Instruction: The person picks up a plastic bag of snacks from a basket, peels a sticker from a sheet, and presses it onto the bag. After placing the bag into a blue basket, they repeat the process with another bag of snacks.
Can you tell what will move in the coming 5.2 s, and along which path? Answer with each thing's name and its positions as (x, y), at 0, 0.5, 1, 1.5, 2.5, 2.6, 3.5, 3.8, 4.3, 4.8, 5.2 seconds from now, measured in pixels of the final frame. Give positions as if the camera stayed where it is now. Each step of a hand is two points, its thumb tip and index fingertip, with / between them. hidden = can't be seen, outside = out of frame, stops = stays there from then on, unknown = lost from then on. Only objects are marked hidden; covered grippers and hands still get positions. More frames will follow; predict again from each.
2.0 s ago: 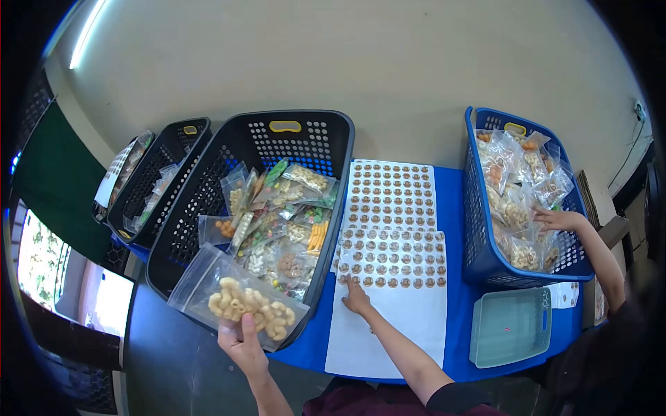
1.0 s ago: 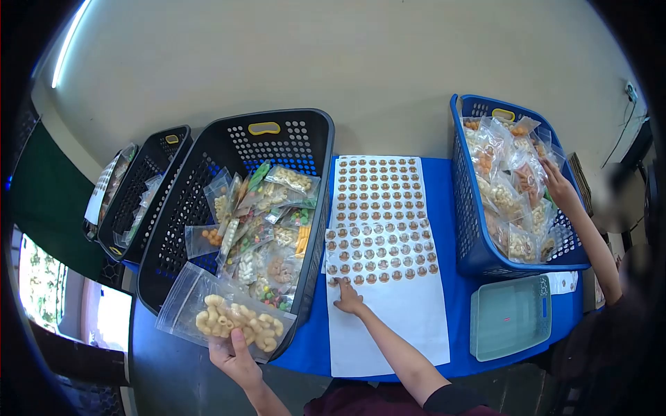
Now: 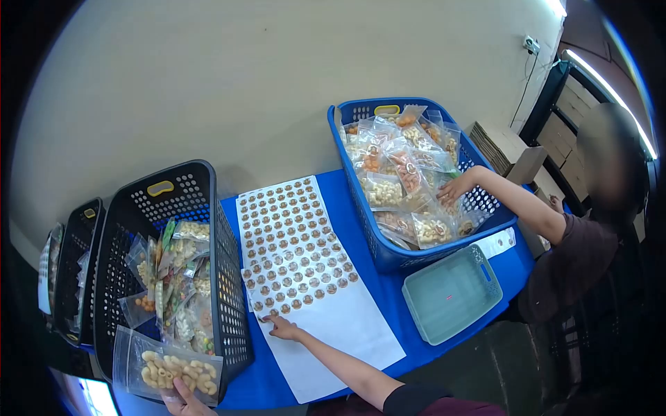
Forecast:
clear bag of pale curly snacks: (170, 368) (167, 365) (167, 362) (166, 373) (302, 368) (319, 368) (334, 351) (333, 347) (327, 353) (324, 355) (320, 359)
round brown sticker: (263, 319) (260, 324) (296, 339) (365, 343) (380, 329) (375, 346) (342, 363) (338, 359) (328, 362) (324, 363) (322, 366)
left hand: (172, 380)/(162, 370) (172, 376)/(159, 364) (173, 376)/(160, 362) (174, 385)/(163, 372) (308, 379)/(305, 367) (324, 380)/(320, 368) (329, 356)/(332, 349) (329, 353)/(333, 346) (321, 356)/(325, 346) (325, 361)/(323, 348) (322, 363)/(321, 351)
right hand: (269, 333)/(264, 318) (277, 337)/(262, 324) (301, 337)/(299, 332) (364, 371)/(368, 346) (374, 353)/(384, 329) (378, 352)/(383, 338) (353, 360)/(355, 357) (351, 356)/(354, 352) (341, 358)/(344, 353) (338, 359)/(341, 357) (336, 358)/(342, 348)

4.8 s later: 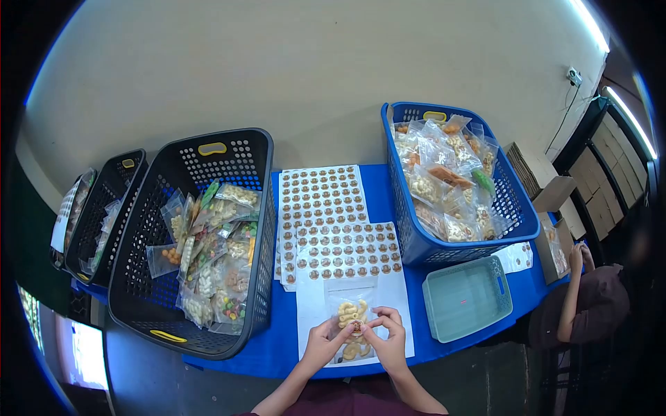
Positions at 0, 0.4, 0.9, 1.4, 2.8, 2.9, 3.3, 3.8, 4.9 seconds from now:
clear bag of pale curly snacks: (352, 322) (348, 326) (352, 327) (342, 324) (484, 288) (489, 289) (490, 279) (484, 284) (395, 325)
round brown sticker: (355, 327) (352, 328) (354, 331) (345, 328) (485, 293) (490, 293) (491, 284) (485, 289) (397, 330)
left hand: (353, 328)/(352, 316) (349, 330)/(349, 319) (350, 338)/(350, 326) (341, 327)/(343, 320) (487, 294)/(481, 290) (491, 296)/(484, 294) (488, 281)/(484, 281) (486, 288)/(480, 286) (393, 332)/(392, 327)
right hand: (364, 329)/(368, 327) (364, 326)/(371, 318) (356, 329)/(353, 325) (348, 328)/(347, 323) (487, 296)/(480, 295) (495, 293)/(487, 294) (497, 283)/(489, 282) (490, 288)/(482, 289) (403, 337)/(397, 331)

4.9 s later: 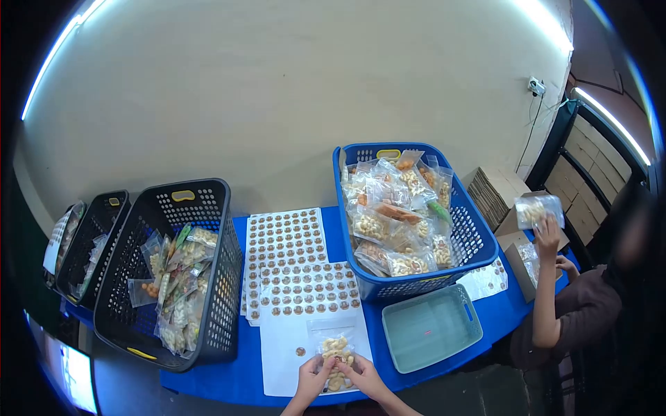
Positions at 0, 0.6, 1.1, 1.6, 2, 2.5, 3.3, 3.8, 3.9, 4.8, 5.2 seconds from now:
clear bag of pale curly snacks: (334, 355) (326, 367) (309, 378) (288, 361) (267, 346) (306, 394) (288, 368) (326, 367) (330, 365) (312, 348) (396, 237)
round brown sticker: (336, 360) (328, 376) (305, 390) hidden hidden hidden hidden hidden hidden (316, 360) (399, 245)
left hand: (332, 361)/(334, 357) (310, 360)/(316, 363) (303, 366)/(304, 366) (288, 351)/(285, 354) (246, 329)/(248, 340) (294, 362)/(301, 354) (280, 366)/(277, 368) (320, 376)/(304, 353) (332, 384)/(305, 350) (303, 370)/(311, 361) (291, 371)/(290, 352)
right hand: (340, 366)/(337, 361) (331, 376)/(327, 374) (330, 392)/(324, 370) (310, 378)/(320, 379) (330, 393)/(333, 392) (335, 392)/(335, 387) (311, 392)/(315, 390) (345, 378)/(348, 379) (344, 377)/(347, 378) (324, 386)/(326, 392) (398, 291)/(387, 291)

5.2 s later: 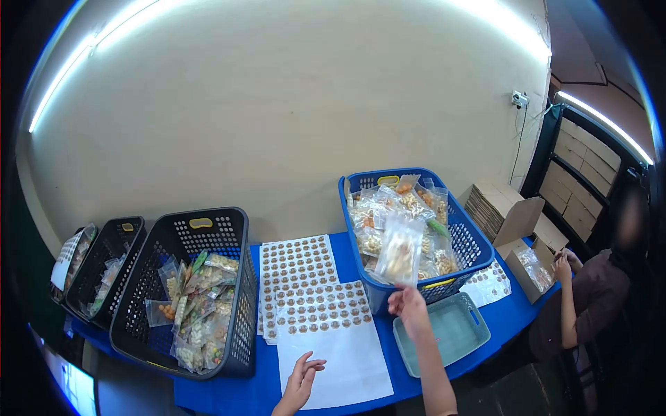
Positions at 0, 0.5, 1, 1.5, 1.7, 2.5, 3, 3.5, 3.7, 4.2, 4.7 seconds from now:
clear bag of orange snack sticks: hidden (227, 308) (227, 308) (227, 307) (227, 307) (227, 306) (186, 256) (307, 390) (305, 386) (313, 368) (298, 373)
left hand: (317, 370)/(314, 354) (209, 358)/(215, 353) (217, 292)/(215, 288) (236, 340)/(230, 332) (240, 340)/(233, 332) (232, 318)/(223, 311) (173, 259)/(164, 248) (289, 366)/(285, 359) (279, 370)/(271, 361) (308, 376)/(312, 372) (294, 382)/(299, 379)
right hand: (406, 289)/(397, 291) (354, 379)/(366, 355) (356, 405)/(365, 383) (361, 395)/(363, 383) (361, 395)/(362, 383) (360, 397)/(363, 383) (363, 392)/(371, 380) (332, 397)/(324, 390) (319, 401)/(315, 396) (322, 384)/(321, 385) (312, 360)/(310, 359)

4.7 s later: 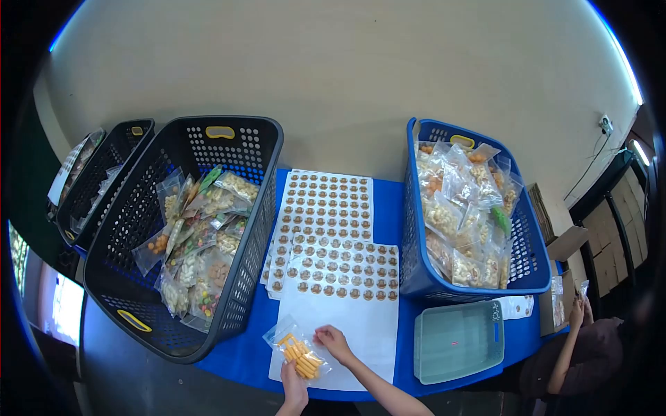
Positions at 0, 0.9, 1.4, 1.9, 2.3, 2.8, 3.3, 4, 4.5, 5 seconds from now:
left hand: (291, 361)/(296, 358) (302, 360)/(304, 356) (302, 354)/(301, 349) (308, 357)/(304, 352) stops
right hand: (318, 334)/(315, 331) (301, 303)/(309, 285) (302, 302)/(310, 282) (301, 301)/(309, 282) (302, 301)/(307, 285) (304, 285)/(307, 284) stops

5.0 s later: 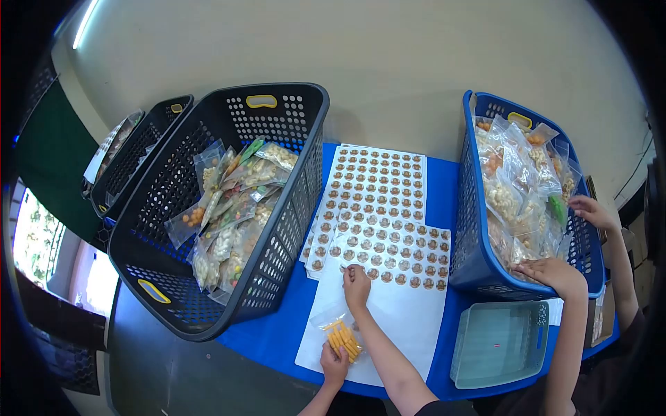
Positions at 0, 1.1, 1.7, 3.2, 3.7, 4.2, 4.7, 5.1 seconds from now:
clear bag of orange snack sticks: (339, 335) (344, 338) (352, 342) (407, 350) (373, 346) (369, 351) (380, 352) (391, 354)
round brown sticker: (344, 269) (373, 334) (438, 353) (411, 366) (384, 358) (378, 363) (393, 375) (397, 365)
left hand: (342, 347)/(336, 341) (344, 350)/(337, 343) (347, 344)/(346, 340) (406, 367)/(398, 351) (379, 360)/(371, 346) (373, 365)/(365, 353) (371, 357)/(375, 353) (379, 357)/(381, 352)
right hand: (349, 270)/(350, 270) (372, 336)/(370, 336) (435, 361)/(437, 360) (416, 369)/(417, 368) (413, 366)/(415, 361) (396, 367)/(403, 361) (400, 375)/(404, 374) (404, 364)/(407, 361)

